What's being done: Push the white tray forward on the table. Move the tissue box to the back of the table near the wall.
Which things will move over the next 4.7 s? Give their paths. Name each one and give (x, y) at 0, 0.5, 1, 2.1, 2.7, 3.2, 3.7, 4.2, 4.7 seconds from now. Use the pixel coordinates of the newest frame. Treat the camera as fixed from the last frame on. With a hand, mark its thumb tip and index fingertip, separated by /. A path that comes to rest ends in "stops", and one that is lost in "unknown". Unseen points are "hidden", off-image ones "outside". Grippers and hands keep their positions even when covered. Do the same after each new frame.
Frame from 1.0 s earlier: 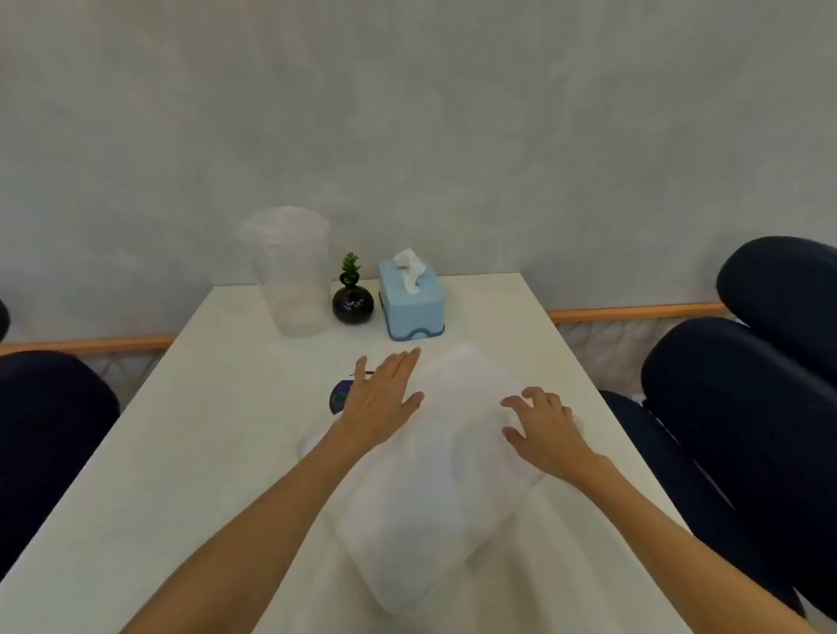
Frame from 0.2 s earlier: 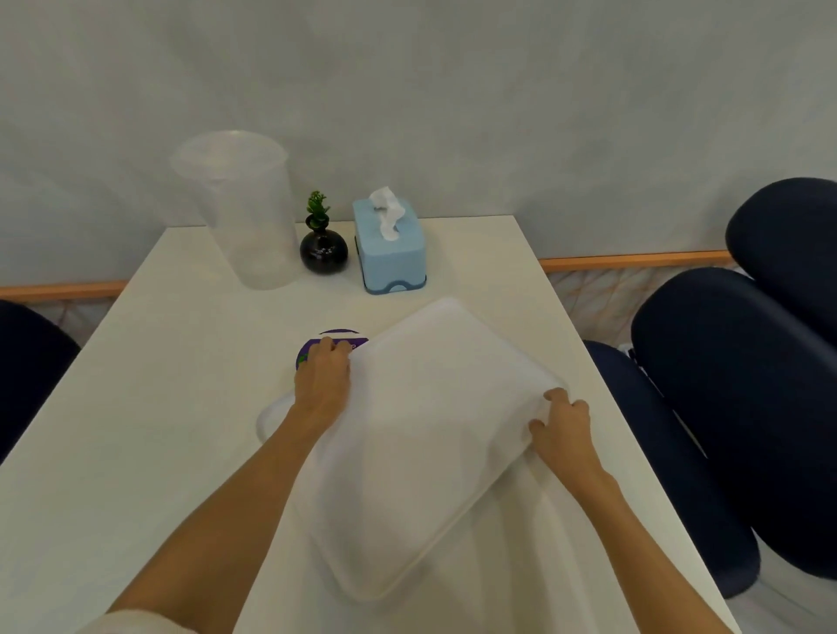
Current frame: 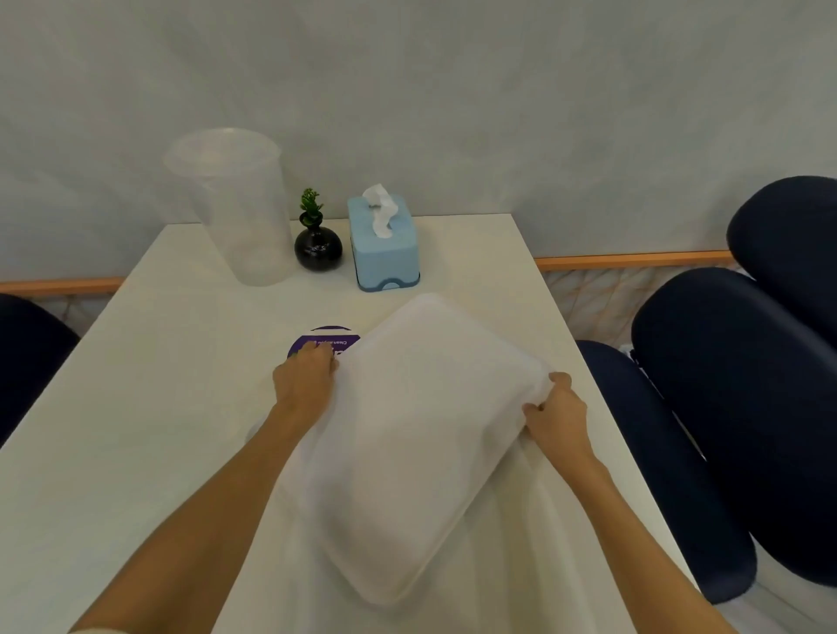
white tray: (407, 434) (450, 433) (456, 427) (456, 376) stops
light blue tissue box: (383, 241) (383, 241) (383, 241) (385, 240) (408, 250) (419, 261) (437, 235) (462, 221) (460, 216)
left hand: (327, 354)/(324, 359) (345, 425)/(336, 432) (359, 432)/(349, 438) (387, 267)/(359, 248) (374, 267)/(361, 247) (374, 248)/(377, 256) (396, 218)/(396, 233) (426, 200)/(422, 218) (427, 193)/(424, 212)
right hand: (531, 406)/(550, 377) (553, 395)/(544, 394) (555, 383)/(557, 389) (412, 189)/(415, 187) (420, 205)/(433, 203) (444, 229)/(453, 242) (467, 207)/(473, 212) (491, 198)/(494, 202) (490, 193)/(496, 195)

